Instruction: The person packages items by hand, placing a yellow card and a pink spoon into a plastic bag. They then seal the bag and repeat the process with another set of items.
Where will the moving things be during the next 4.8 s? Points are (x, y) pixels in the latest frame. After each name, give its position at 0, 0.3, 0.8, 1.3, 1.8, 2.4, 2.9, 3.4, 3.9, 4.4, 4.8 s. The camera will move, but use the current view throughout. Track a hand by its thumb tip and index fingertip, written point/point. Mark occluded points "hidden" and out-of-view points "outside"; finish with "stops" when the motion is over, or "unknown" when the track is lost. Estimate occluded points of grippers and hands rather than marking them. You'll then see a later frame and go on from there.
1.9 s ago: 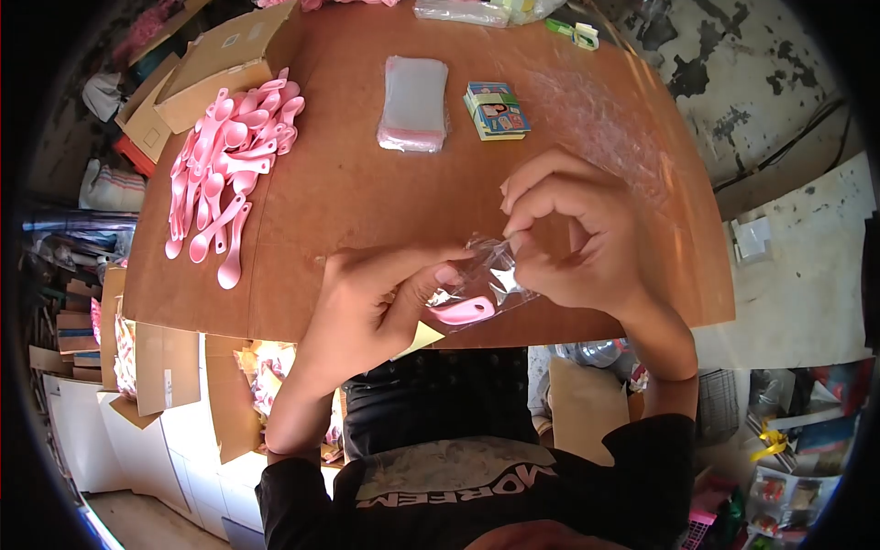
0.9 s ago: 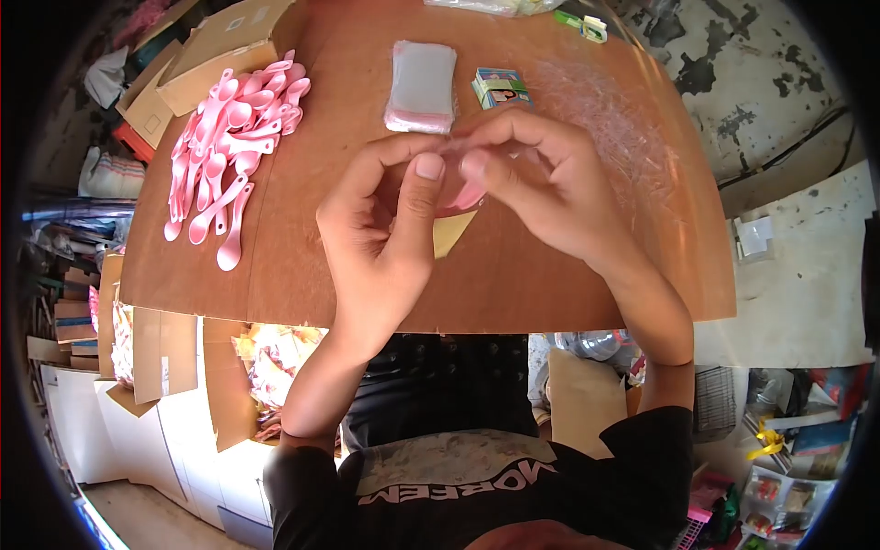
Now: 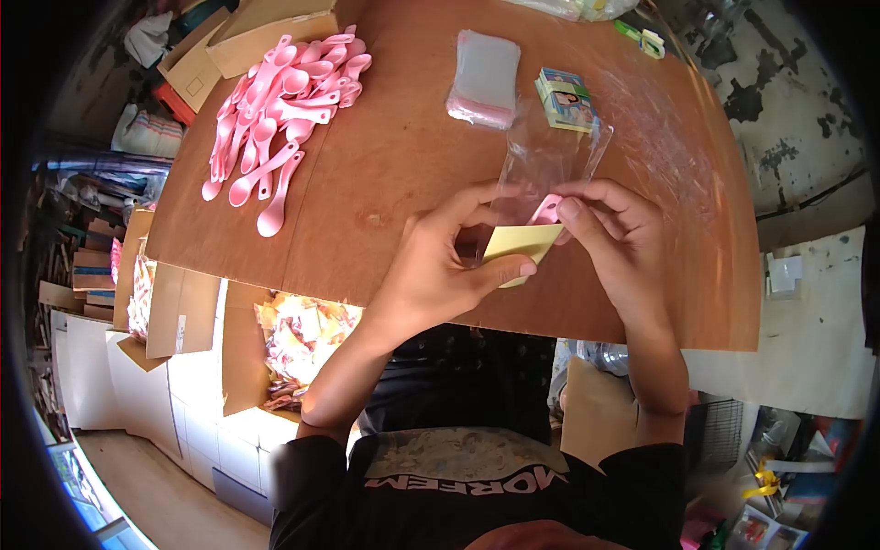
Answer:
clear bag with pink spoon and yellow card: (533, 227) (526, 231) (514, 258) (508, 262) (492, 256) (304, 353) hidden hidden hidden hidden hidden
clear plastic bag: hidden hidden hidden hidden hidden hidden hidden (480, 74) (484, 84) (460, 109) (440, 156)
left hand: (524, 255)/(519, 200) (486, 214)/(491, 197) (476, 216)/(485, 194) (465, 224)/(485, 216) (469, 241)/(471, 211) (302, 349)/(298, 332) (329, 351)/(331, 339) (423, 339)/(446, 315) (436, 125)/(466, 104) (455, 132)/(461, 122) (429, 152)/(424, 118)
right hand: (565, 206)/(552, 186) (562, 211)/(545, 201) (558, 223)/(548, 207) (560, 238)/(540, 233) (667, 542)/(674, 528) outside (628, 515)/(601, 508) (482, 101)/(494, 93) (501, 86)/(498, 89) (577, 100)/(579, 92) (584, 132)/(583, 118)

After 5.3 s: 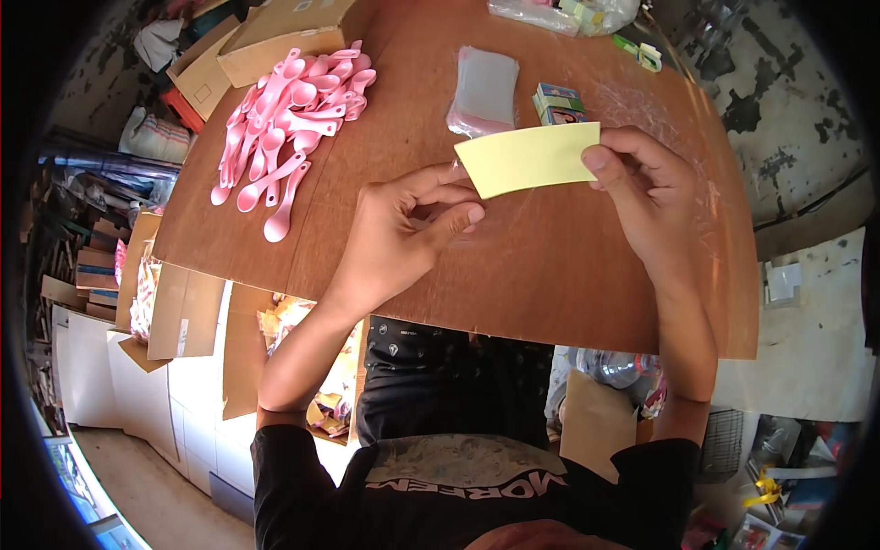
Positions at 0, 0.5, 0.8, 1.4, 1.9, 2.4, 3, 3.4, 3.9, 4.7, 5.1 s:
clear plastic bag: (461, 206) (479, 216) (472, 208) (321, 229) (320, 227) (454, 237) (507, 241) (503, 243) (513, 254) (535, 239) (561, 222)
yellow card with printed front: (529, 158) (481, 235) (426, 243) (333, 258) (330, 254) (446, 257) (485, 256) (484, 261) (482, 264) (513, 288) (519, 281)
pink plastic spoon: (270, 180) (270, 180) (270, 180) (270, 180) (307, 136) (525, 147) (577, 162) (578, 163) (576, 189) (535, 226) (536, 234)
left hand: (470, 210)/(472, 168) (486, 231)/(489, 187) (481, 233)/(474, 182) (343, 250)/(331, 222) (339, 244)/(334, 222) (466, 263)/(462, 222) (512, 266)/(509, 213) (505, 257)/(506, 233) (511, 262)/(517, 236) (529, 244)/(549, 185) (522, 253)/(556, 200)
right hand: (596, 152)/(593, 140) (512, 225)/(508, 211) (487, 237)/(465, 222) (317, 145)/(302, 130) (337, 122)/(335, 113) (599, 101)/(571, 95) (638, 124)/(604, 114) (641, 119)/(610, 110) (630, 137)/(604, 127) (574, 188)/(581, 167) (591, 190)/(590, 180)

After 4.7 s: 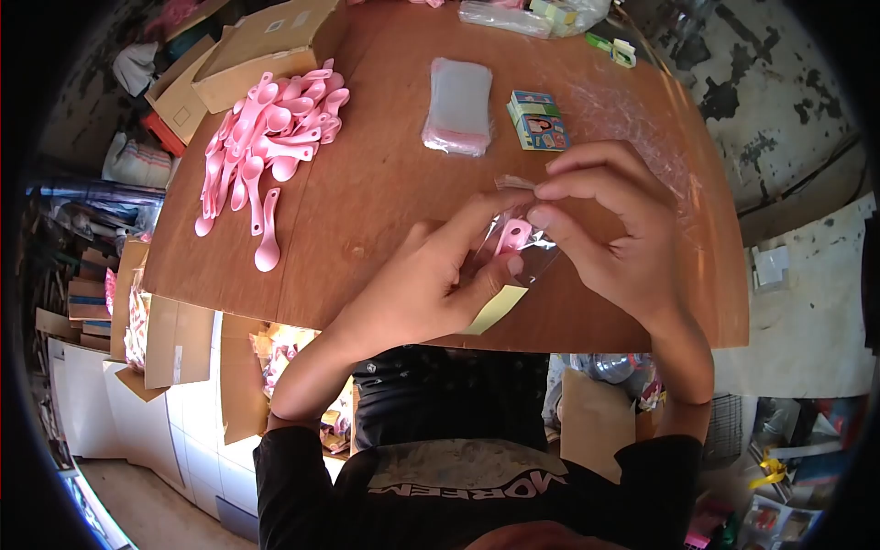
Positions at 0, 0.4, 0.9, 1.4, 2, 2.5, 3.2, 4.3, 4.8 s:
clear plastic bag: (512, 261) (534, 242) (565, 268) (518, 228) (553, 225) (534, 131) (531, 194) (506, 217) (488, 214)
yellow card with printed front: (495, 307) (503, 299) (512, 290) (521, 281) (561, 252) (547, 240) (527, 222) (505, 233) (488, 231)
pink plastic spoon: (513, 245) (518, 250) (530, 283) (506, 231) (553, 219) (532, 119) (519, 194) (485, 201) (463, 200)
left hand: (508, 263)/(524, 203) (501, 271)/(532, 216) (521, 289)/(561, 256) (519, 243)/(502, 172) (556, 243)/(554, 208) (529, 196)/(497, 110) (518, 180)/(524, 167) (458, 184)/(484, 177) (468, 214)/(463, 176)
right hand: (548, 208)/(554, 186) (566, 207)/(564, 196) (602, 230)/(599, 232) (671, 152)/(671, 150) (575, 203)/(568, 172) (569, 129)/(568, 121) (562, 186)/(553, 171) (559, 198)/(545, 189) (515, 237)/(519, 181)

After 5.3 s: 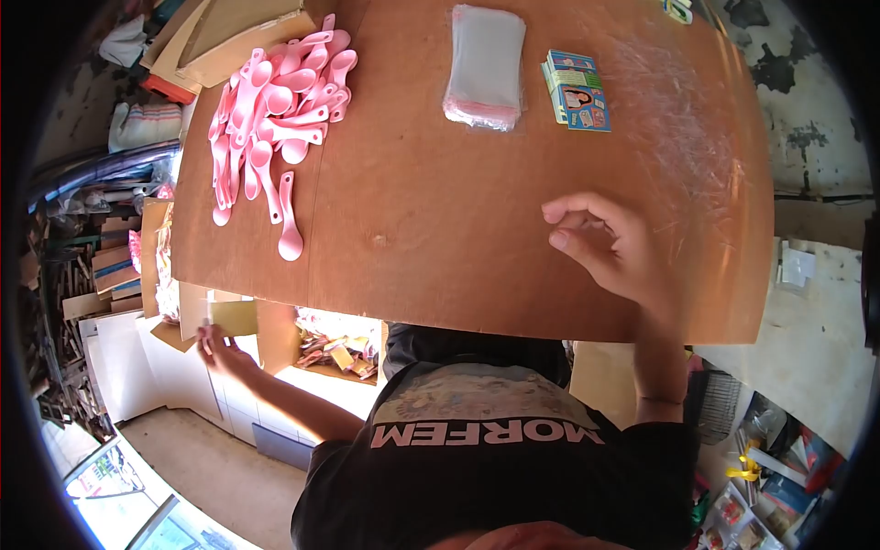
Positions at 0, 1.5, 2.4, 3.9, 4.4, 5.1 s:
clear plastic bag: (485, 66) (428, 226) (459, 256) (420, 230) (369, 240) (466, 228)
yellow card with printed front: (579, 91) (579, 91) (500, 199) (405, 273) (361, 292) (444, 276)
pink plastic spoon: (291, 132) (291, 132) (291, 132) (291, 132) (277, 133) (570, 177)
left hand: (214, 326)/(204, 327) (420, 242)/(418, 217) (468, 234)/(478, 224) (426, 261)/(409, 221) (369, 274)/(356, 243) (461, 264)/(454, 229)
right hand: (555, 232)/(550, 206) (600, 124)/(594, 100) (571, 173)/(568, 161) (414, 208)/(388, 181) (302, 132)/(294, 126) (657, 149)/(639, 113)

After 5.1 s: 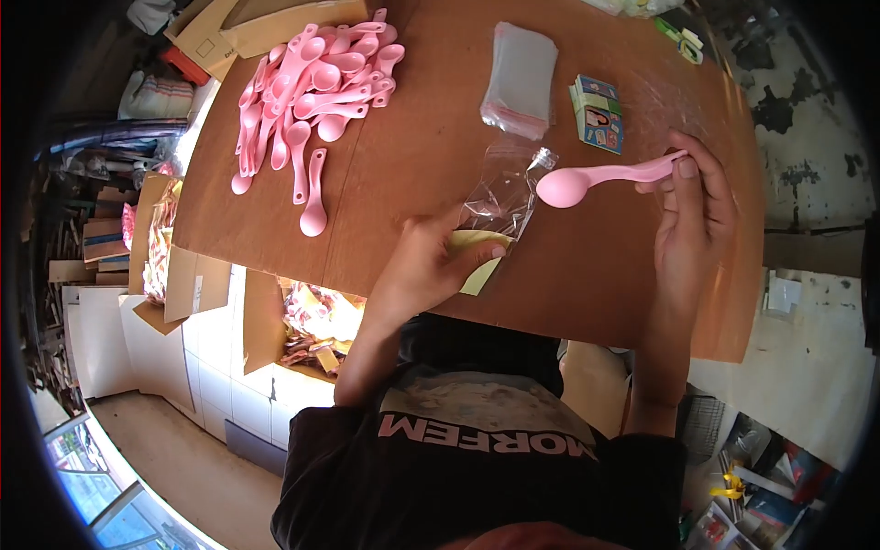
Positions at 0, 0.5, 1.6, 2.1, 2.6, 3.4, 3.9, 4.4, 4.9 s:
clear plastic bag: (498, 220) (542, 227) (557, 241) (576, 255) (592, 255) (577, 221) (564, 223) (569, 236) (566, 238)
yellow card with printed front: (480, 258) (521, 262) (551, 276) (561, 283) (572, 290) (571, 264) (570, 251) (554, 267) (550, 269)
pink plastic spoon: (609, 175) (588, 205) (556, 230) (558, 243) (560, 255) (562, 217) (545, 221) (544, 226) (546, 232)
left hand: (498, 248)/(494, 215) (543, 262)/(542, 223) (557, 219)/(569, 202) (566, 249)/(582, 213) (566, 247)/(576, 210) (568, 232)/(559, 181) (561, 240)/(566, 206) (552, 230)/(563, 208) (550, 222)/(559, 205)
right hand: (681, 156)/(668, 128) (635, 181)/(628, 158) (593, 218)/(595, 200) (603, 228)/(610, 218) (775, 240)/(766, 230) (586, 237)/(591, 192) (606, 228)/(609, 187) (595, 231)/(597, 208) (601, 221)/(594, 205)

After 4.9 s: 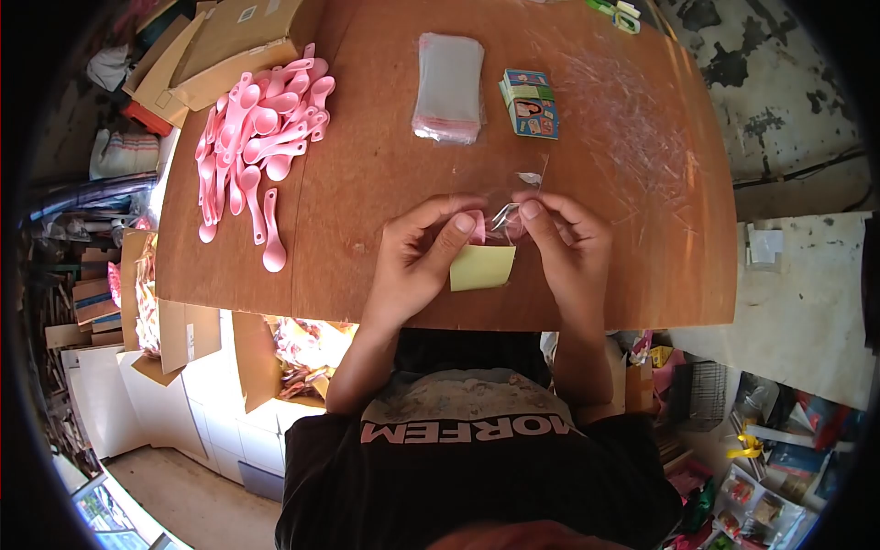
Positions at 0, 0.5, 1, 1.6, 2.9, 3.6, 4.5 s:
clear plastic bag: (492, 234) (487, 230) (493, 242) (487, 268) hidden hidden hidden
yellow card with printed front: (481, 267) (482, 263) (489, 274) (484, 288) hidden hidden hidden
clear plastic bag: hidden hidden hidden (454, 90) (429, 96) (422, 156) (405, 225)
left hand: (471, 221)/(482, 203) (464, 209)/(478, 196) (464, 213)/(474, 193) (451, 234)/(470, 229) (233, 341)/(223, 371) (347, 247)/(329, 212) (404, 233)/(393, 211)
right hand: (525, 210)/(517, 196) (522, 212)/(520, 196) (529, 208)/(528, 188) (534, 234)/(520, 232) (465, 146)/(465, 138) (457, 165)/(458, 157) (545, 139)/(547, 125)

